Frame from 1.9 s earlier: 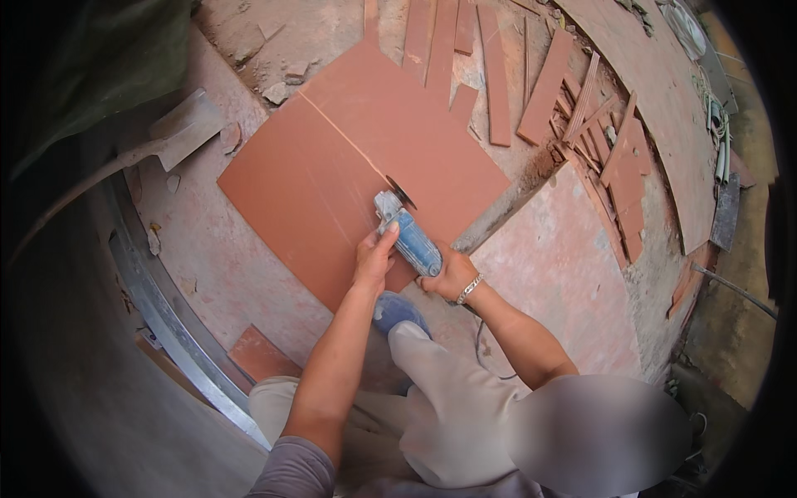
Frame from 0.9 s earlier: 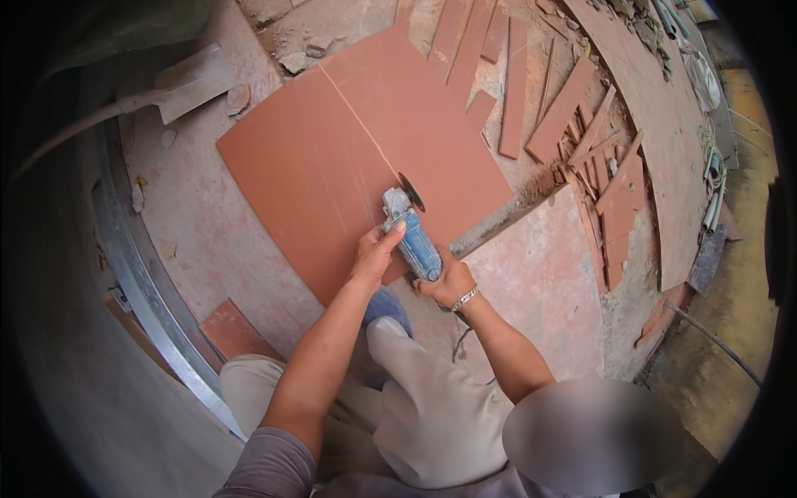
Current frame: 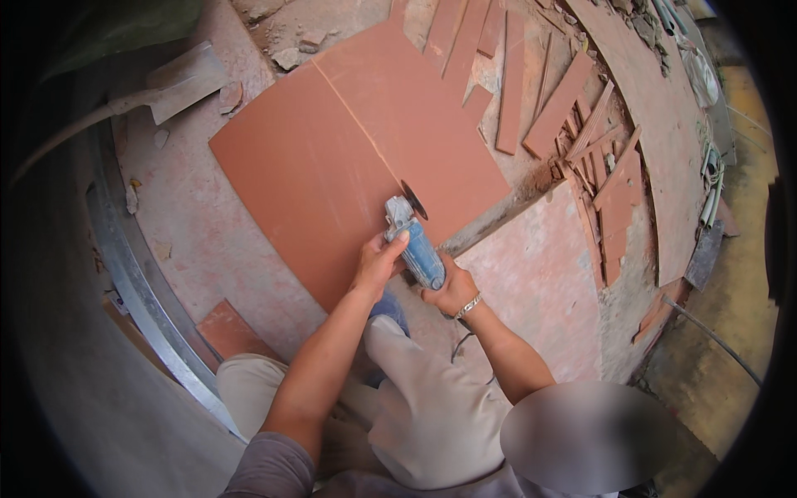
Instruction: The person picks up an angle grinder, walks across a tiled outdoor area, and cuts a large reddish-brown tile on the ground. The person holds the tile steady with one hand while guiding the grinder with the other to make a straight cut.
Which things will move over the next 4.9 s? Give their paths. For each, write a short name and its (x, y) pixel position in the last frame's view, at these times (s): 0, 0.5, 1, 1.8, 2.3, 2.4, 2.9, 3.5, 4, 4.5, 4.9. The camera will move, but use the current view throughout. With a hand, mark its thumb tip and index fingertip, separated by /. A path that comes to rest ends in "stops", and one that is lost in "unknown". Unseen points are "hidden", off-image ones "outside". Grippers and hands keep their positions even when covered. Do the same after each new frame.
blue angle grinder: (416, 243) (419, 248) (424, 255) (428, 261) (430, 264) (430, 265) (433, 270) (437, 276) (441, 280) stops
left hand: (406, 233)/(408, 232) (411, 238)/(410, 235) (417, 246)/(415, 243) (422, 252)/(420, 249) (424, 255)/(421, 251) (425, 256)/(422, 251) (428, 263)/(424, 257) (433, 269)/(428, 263) (436, 274)/(431, 268) (438, 278)/(433, 278) (438, 279)/(433, 277)
right hand: (422, 292)/(437, 251) (426, 296)/(440, 258) (430, 302)/(445, 262) (434, 308)/(448, 269) stops

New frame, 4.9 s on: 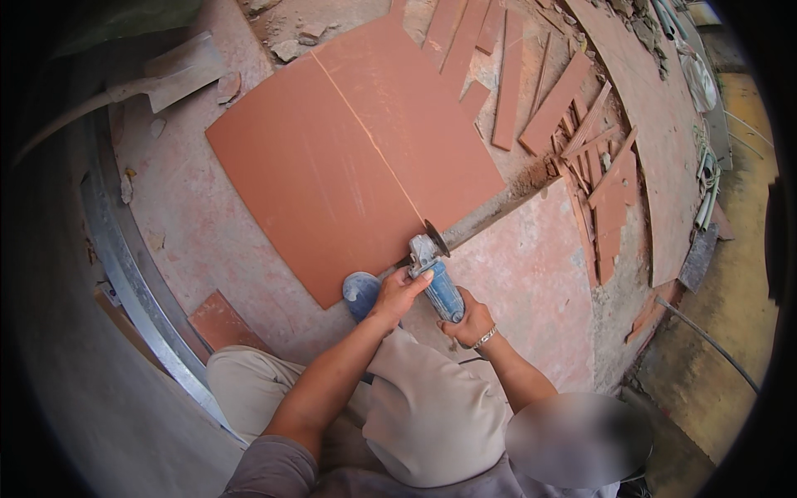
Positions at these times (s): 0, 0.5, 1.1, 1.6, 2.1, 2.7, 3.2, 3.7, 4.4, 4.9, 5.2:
blue angle grinder: (436, 278) (433, 273) (430, 266) (403, 247) (385, 232) (364, 166) (308, 81) stops
left hand: (432, 272)/(427, 271) (428, 266)/(424, 260) (425, 260)/(419, 255) (389, 240)/(393, 231) (369, 228)/(374, 215) (292, 242)/(249, 197) (294, 255)/(250, 201) unknown
right hand: (441, 325)/(456, 287) (438, 320)/(452, 283) (436, 314)/(450, 275) (417, 296)/(428, 253) (403, 282)/(416, 239) (375, 221)/(391, 177) (309, 115)/(333, 90) (304, 111)/(329, 88) (306, 111)/(329, 93) stops

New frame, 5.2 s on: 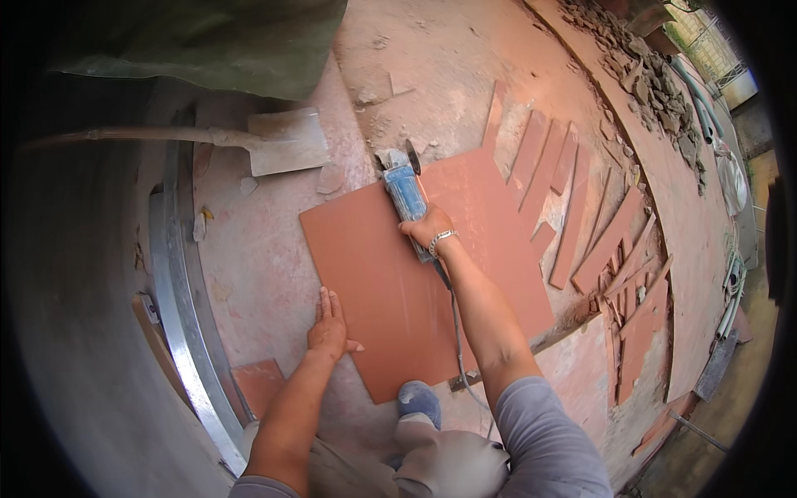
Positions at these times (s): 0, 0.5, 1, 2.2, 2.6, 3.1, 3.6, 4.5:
right hand: (402, 227)/(424, 215) (404, 227)/(424, 215) (405, 231)/(425, 219) (407, 234)/(427, 223) (408, 234)/(426, 224) (410, 233)/(424, 226) (412, 238)/(428, 229) (412, 241)/(429, 230)

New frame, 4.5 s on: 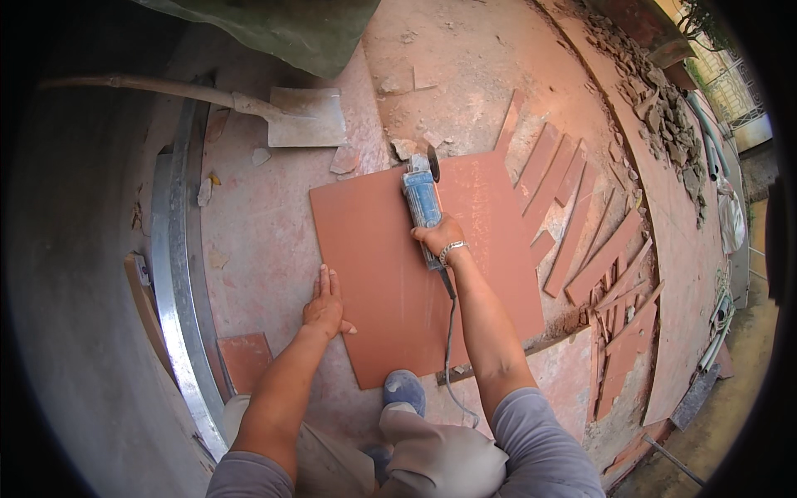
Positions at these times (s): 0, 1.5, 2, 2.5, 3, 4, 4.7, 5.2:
blue angle grinder: (422, 200) (423, 203) (424, 207) (423, 207) (423, 211) stops
right hand: (416, 231)/(433, 224) (416, 235)/(435, 227) (417, 239)/(435, 230) (417, 239)/(435, 231) (416, 242)/(434, 234) (419, 246)/(435, 238) stops

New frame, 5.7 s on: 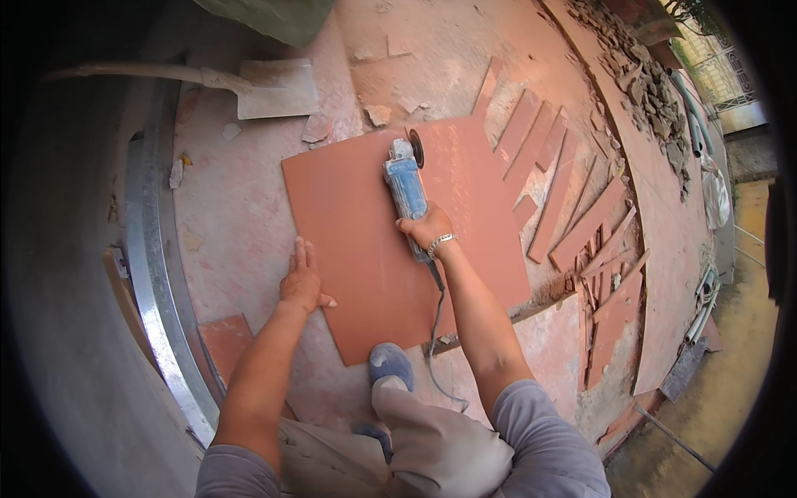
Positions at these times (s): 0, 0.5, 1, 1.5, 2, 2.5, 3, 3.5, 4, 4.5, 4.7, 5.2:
blue angle grinder: (406, 189) (408, 190) (408, 189) (408, 190) (408, 191) (409, 200) (409, 200) (408, 200) (408, 200) (408, 201) (409, 203) (410, 208)

